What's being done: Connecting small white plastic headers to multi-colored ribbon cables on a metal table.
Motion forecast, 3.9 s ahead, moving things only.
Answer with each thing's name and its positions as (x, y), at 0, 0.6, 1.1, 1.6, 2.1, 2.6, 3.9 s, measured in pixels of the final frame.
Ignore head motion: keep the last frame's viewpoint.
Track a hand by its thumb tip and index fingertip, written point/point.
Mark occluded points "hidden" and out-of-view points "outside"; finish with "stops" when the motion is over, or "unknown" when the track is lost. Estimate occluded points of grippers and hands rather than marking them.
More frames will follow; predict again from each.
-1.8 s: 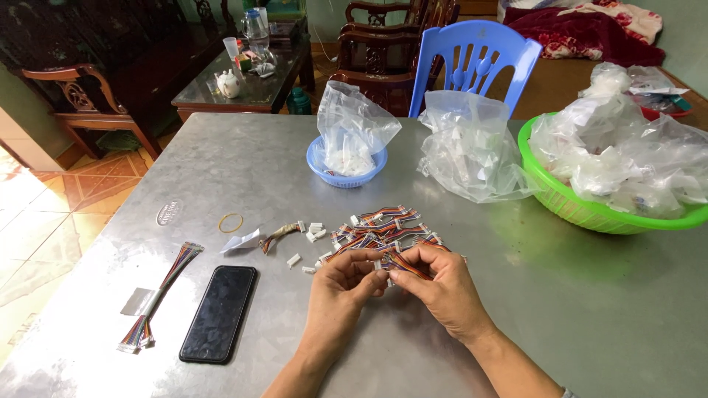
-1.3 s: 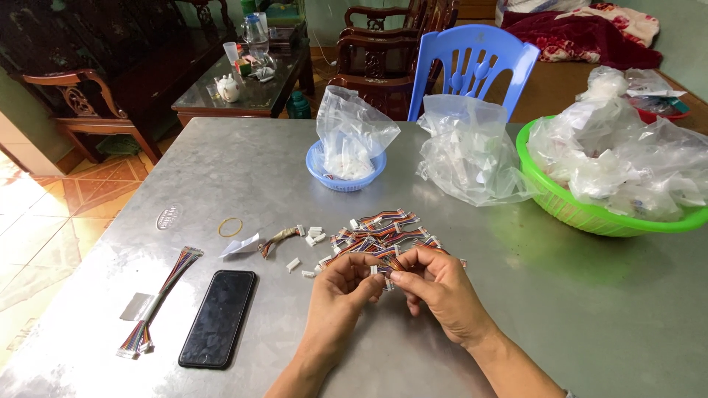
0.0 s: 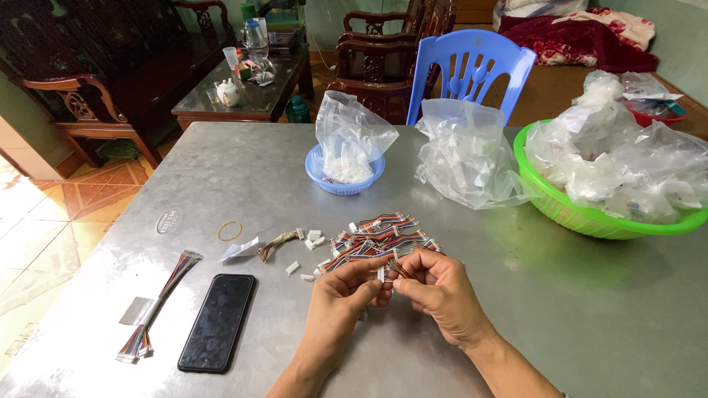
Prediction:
left hand: (381, 282)/(389, 261) (385, 282)/(391, 259) (381, 283)/(388, 264) (383, 276)/(384, 276) (380, 286)/(387, 265) (381, 284)/(389, 262) (382, 275)/(385, 273)

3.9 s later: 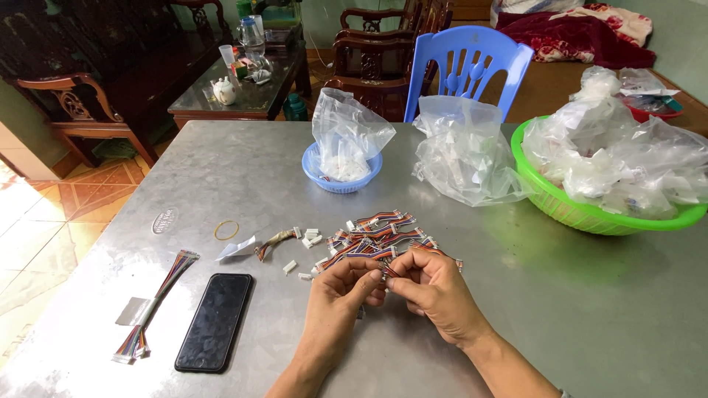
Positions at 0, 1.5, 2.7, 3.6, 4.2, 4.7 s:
right hand: (389, 281)/(394, 282) (393, 280)/(405, 283) (387, 282)/(393, 285) (396, 281)/(410, 284) (392, 279)/(401, 282) (392, 276)/(398, 281)

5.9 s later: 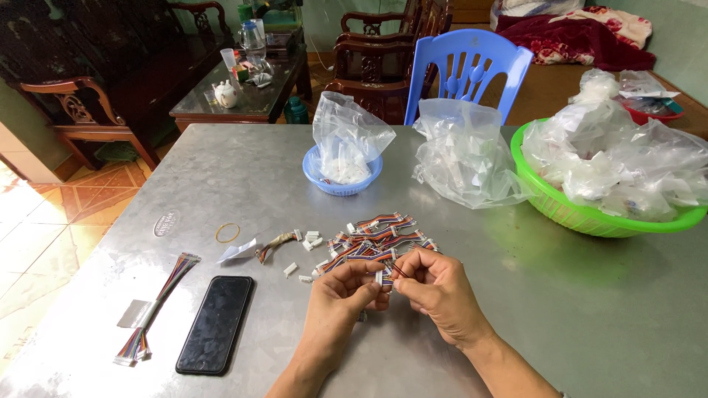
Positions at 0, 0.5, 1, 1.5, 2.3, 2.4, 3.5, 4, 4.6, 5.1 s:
right hand: (396, 283)/(410, 287) (392, 282)/(407, 286) (392, 279)/(401, 283) (389, 285)/(394, 283) (395, 283)/(409, 287) (393, 283)/(407, 288) (392, 278)/(399, 281) (389, 283)/(397, 284) (396, 283)/(406, 288) (392, 282)/(403, 288)

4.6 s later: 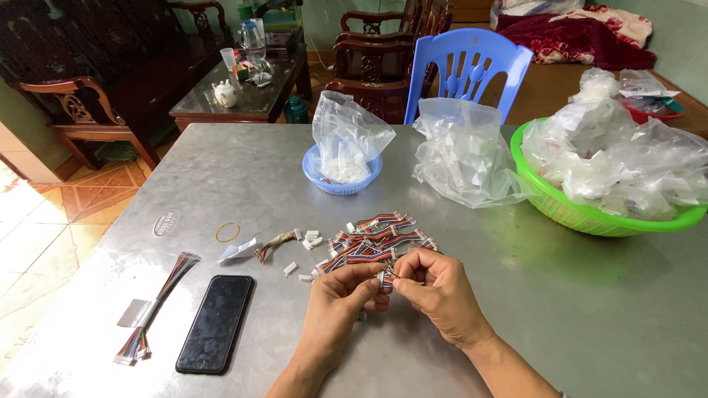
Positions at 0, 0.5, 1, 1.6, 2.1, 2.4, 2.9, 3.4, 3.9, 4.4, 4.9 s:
multi-colored ribbon cable: (388, 282) (388, 282) (385, 277) (386, 281) (386, 284) (387, 284) (391, 279) (474, 253) (473, 257) (471, 261) (484, 271)
small white plastic header: (381, 277) (381, 277) hidden hidden (378, 278) (379, 278) (378, 274) (464, 244) stops
left hand: (378, 281)/(385, 268) (379, 280)/(385, 269) (381, 280)/(382, 284) (381, 278)/(381, 282) (378, 285)/(385, 270) (378, 284)/(386, 269) (380, 281)/(384, 267) (356, 315)/(314, 251) (379, 291)/(340, 242) (357, 274)/(331, 284) (336, 260)/(342, 306)
right hand: (396, 282)/(406, 287) (392, 281)/(402, 287) (384, 282)/(389, 283) (392, 280)/(396, 287) (394, 283)/(404, 291) (392, 280)/(401, 288) (386, 284)/(393, 291) (472, 251)/(478, 262) (431, 268)/(438, 262) (466, 266)/(471, 259) (421, 258)/(424, 249)

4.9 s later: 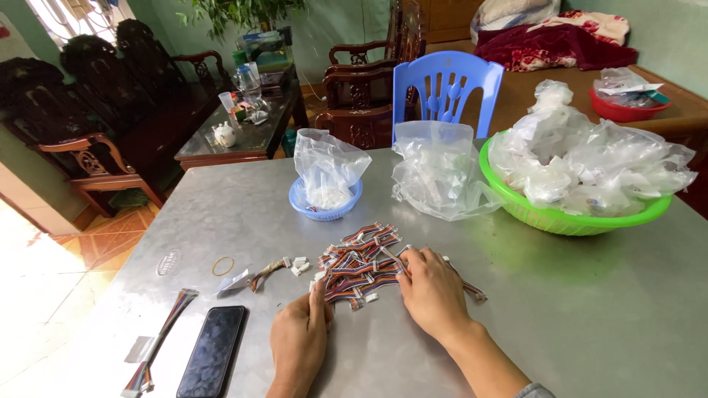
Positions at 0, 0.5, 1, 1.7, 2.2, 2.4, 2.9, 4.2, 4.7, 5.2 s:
multi-colored ribbon cable: (393, 258) (391, 266) (407, 251) (361, 284) (360, 280) (364, 284) (372, 297) (390, 270) (388, 286) (378, 278)
left hand: (317, 284)/(326, 327) (340, 315)/(341, 300) (356, 312)/(349, 316) (368, 313)/(366, 316) (359, 304)/(360, 317) (361, 309)/(362, 319) (369, 313)/(368, 322) (368, 308)/(370, 288) (367, 308)/(363, 310) (347, 292)/(357, 289)
right hand: (402, 274)/(405, 265) (399, 278)/(402, 277) (410, 251)/(402, 253) (364, 296)/(370, 290) (354, 302)/(354, 300) (354, 304)/(361, 303) (368, 285)/(373, 289) (380, 270)/(377, 264) (376, 281)/(381, 284) (376, 291)/(382, 290)

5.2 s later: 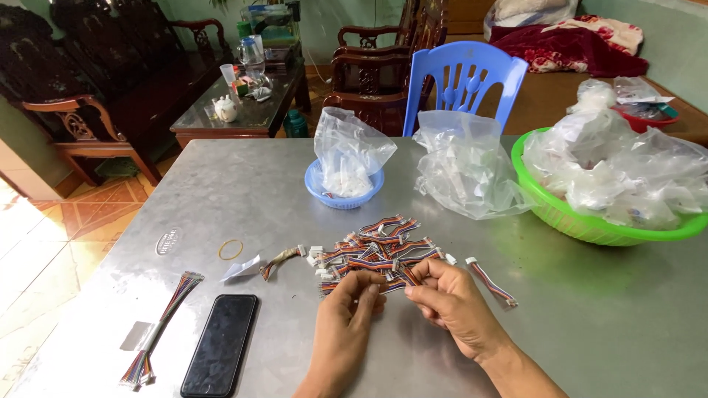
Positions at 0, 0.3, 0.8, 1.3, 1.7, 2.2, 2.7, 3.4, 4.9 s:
multi-colored ribbon cable: (407, 275) (406, 284) (417, 280) (411, 286) (411, 287) (399, 290) (400, 286) (407, 284) (408, 290)
left hand: (374, 289)/(385, 286) (383, 287)/(385, 283) (379, 288)/(383, 281) (379, 288)/(385, 276) (384, 294)/(389, 276) (382, 296)/(387, 283) (387, 290)/(388, 295) (388, 299)/(390, 283) (385, 297)/(389, 280)
right hand: (405, 289)/(411, 288) (400, 296)/(409, 299) (404, 289)/(409, 292) (402, 296)/(401, 296) (400, 298)/(401, 300) (395, 301)/(399, 303) (397, 295)/(400, 295) (404, 297)/(407, 295) (399, 301)/(408, 304)

